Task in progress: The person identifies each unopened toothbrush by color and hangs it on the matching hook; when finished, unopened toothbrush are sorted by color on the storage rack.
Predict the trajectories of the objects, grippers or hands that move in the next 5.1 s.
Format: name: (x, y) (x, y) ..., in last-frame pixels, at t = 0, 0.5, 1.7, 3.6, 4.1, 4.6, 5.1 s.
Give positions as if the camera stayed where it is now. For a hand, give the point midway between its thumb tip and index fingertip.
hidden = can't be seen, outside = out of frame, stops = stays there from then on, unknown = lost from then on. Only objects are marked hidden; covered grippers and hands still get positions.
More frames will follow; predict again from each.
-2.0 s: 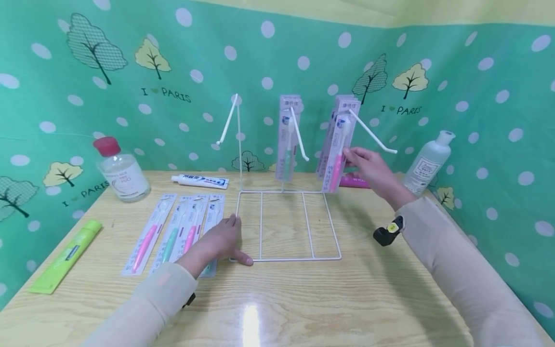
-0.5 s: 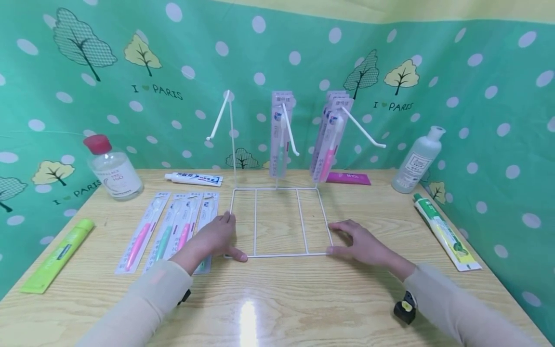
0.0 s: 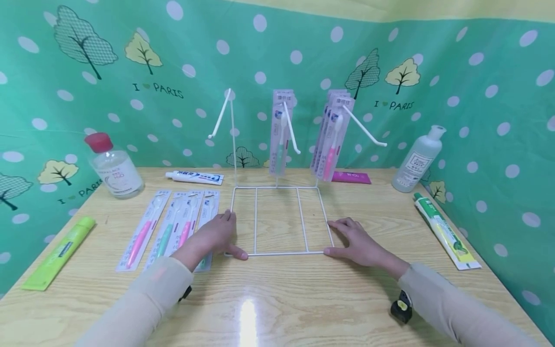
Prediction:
packaged pink toothbrush: (144, 230) (144, 230) (144, 230) hidden (183, 210) (267, 216) (352, 201)
left hand: (236, 235) (236, 233) (133, 215) unknown

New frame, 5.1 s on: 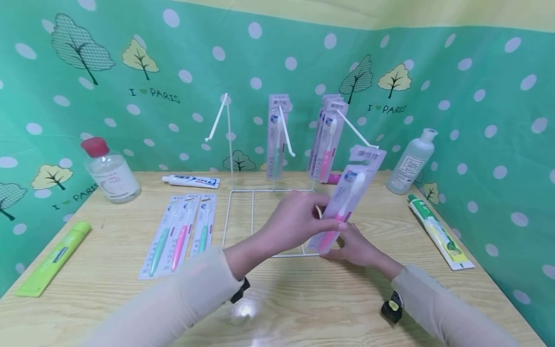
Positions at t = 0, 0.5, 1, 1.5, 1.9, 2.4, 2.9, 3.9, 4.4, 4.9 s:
packaged pink toothbrush: (346, 202) (357, 190) (350, 182) (340, 160) (333, 152) (330, 145) stops
left hand: (340, 226) (354, 208) (352, 197) (343, 171) (334, 162) (322, 161) (270, 185) (158, 234) unknown

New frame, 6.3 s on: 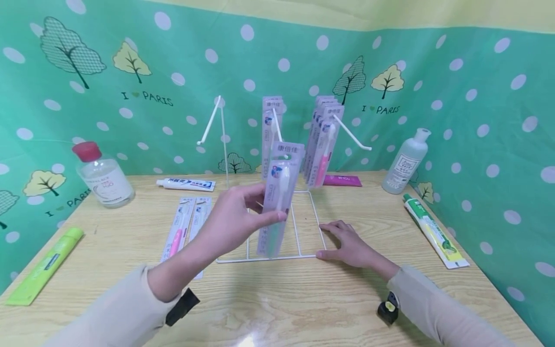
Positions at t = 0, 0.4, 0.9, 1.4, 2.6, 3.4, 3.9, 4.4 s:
packaged green toothbrush: (278, 200) (277, 196) (276, 172) (274, 156) (272, 148) stops
left hand: (281, 207) (281, 199) (276, 173) (272, 155) (237, 168) (172, 214) (169, 231) (172, 239)

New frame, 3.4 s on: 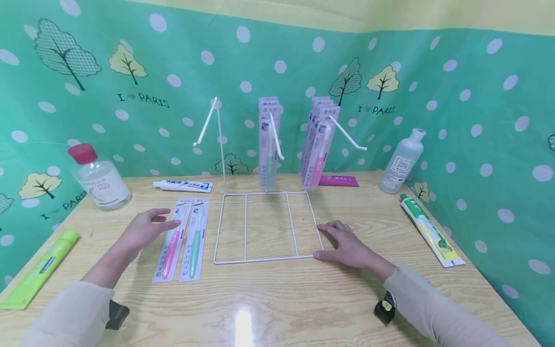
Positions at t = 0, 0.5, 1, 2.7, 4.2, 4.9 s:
packaged pink toothbrush: (174, 240) (174, 240) (173, 240) (246, 218) (337, 186) (325, 163)
left hand: (169, 216) (166, 233) (169, 240) (247, 222) (340, 186) (326, 164)

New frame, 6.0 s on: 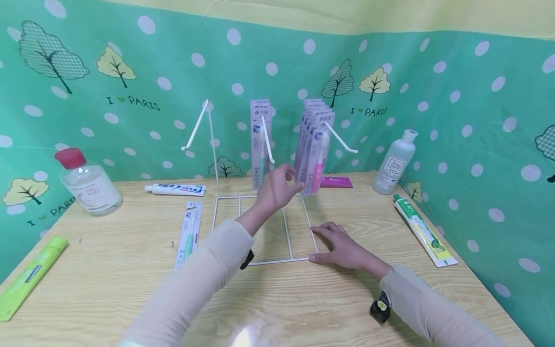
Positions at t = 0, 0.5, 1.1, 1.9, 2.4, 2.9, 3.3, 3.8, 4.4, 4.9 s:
packaged green toothbrush: (188, 238) (188, 238) (188, 238) (176, 247) (178, 242) (208, 228) (243, 223) (264, 206) (264, 195) (264, 171)
left hand: (297, 179) (247, 204) (181, 226) (180, 239) (184, 232) (213, 222) (247, 225) (269, 211) (267, 196) (264, 173)

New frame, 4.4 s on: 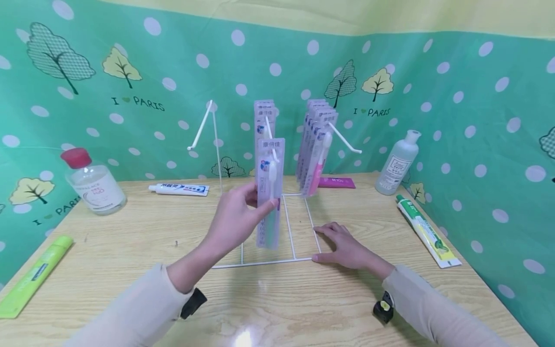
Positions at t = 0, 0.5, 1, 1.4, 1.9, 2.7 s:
packaged green toothbrush: (270, 194) (269, 171) (265, 159) (265, 157) stops
left hand: (271, 196) (268, 173) (263, 160) (264, 157) (259, 158) (252, 159)

